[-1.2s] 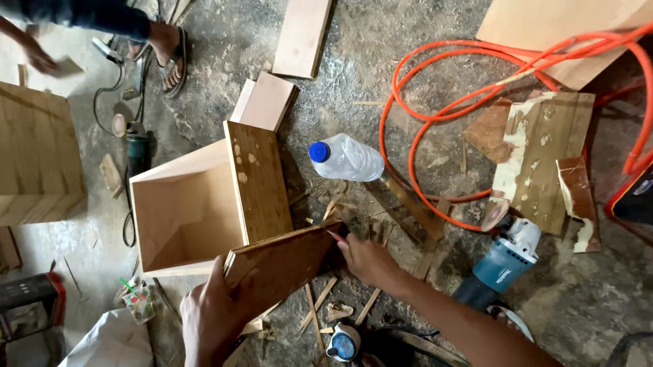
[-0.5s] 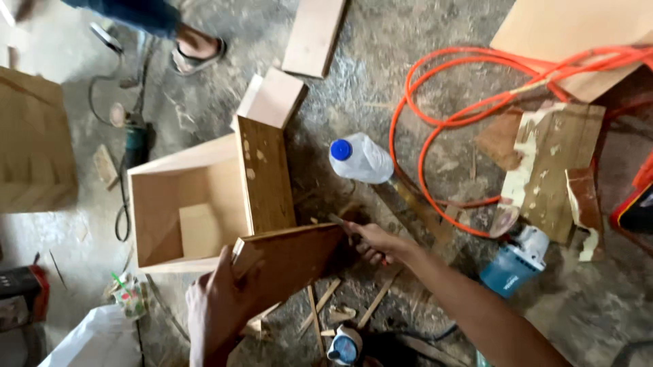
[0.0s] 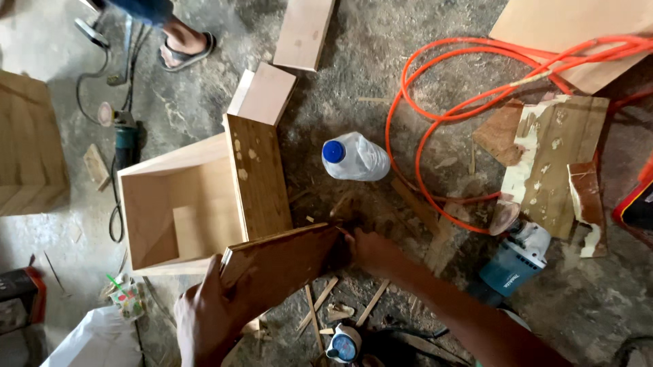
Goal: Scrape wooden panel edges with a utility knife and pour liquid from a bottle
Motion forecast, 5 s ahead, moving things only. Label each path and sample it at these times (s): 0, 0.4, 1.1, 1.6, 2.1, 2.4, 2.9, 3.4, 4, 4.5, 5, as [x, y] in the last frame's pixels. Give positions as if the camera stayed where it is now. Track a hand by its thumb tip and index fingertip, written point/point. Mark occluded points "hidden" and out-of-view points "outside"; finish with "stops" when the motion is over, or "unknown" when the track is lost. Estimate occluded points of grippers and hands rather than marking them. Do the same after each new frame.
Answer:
brown wooden panel: [281, 265] [281, 265] [281, 264] [278, 266] [282, 278] [266, 300] [239, 316] [230, 304] [224, 313] [249, 306] [300, 319]
red utility knife: [346, 234] [345, 229] [347, 232] [365, 218] [368, 233] [413, 256] [414, 254] [419, 259] [422, 263] [418, 260] [398, 253]
left hand: [251, 278]/[224, 255] [253, 280]/[224, 259] [251, 278]/[227, 260] [250, 280]/[224, 258] [243, 287]/[220, 263] [207, 326]/[200, 297] [204, 326]/[161, 281] [184, 279]/[186, 272] [202, 303]/[172, 264] [166, 352]/[155, 331] [233, 349]/[237, 336]
right hand: [344, 236]/[354, 246] [341, 229]/[349, 238] [345, 236]/[356, 244] [361, 220]/[358, 219] [370, 244]/[367, 237] [412, 272]/[406, 259] [414, 276]/[408, 265] [414, 278]/[413, 295] [415, 281]/[415, 295] [407, 285]/[410, 254] [373, 342]/[359, 337]

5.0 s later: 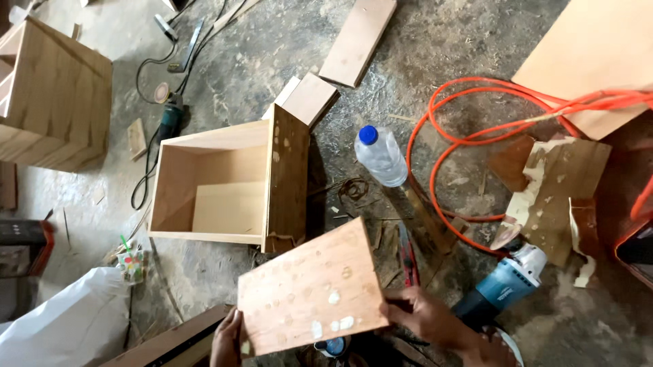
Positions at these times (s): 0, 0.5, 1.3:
left hand: [240, 311]/[244, 302] [238, 316]/[242, 307] [234, 334]/[235, 325]
right hand: [381, 304]/[367, 303] [381, 284]/[380, 293] [431, 234]/[431, 231]

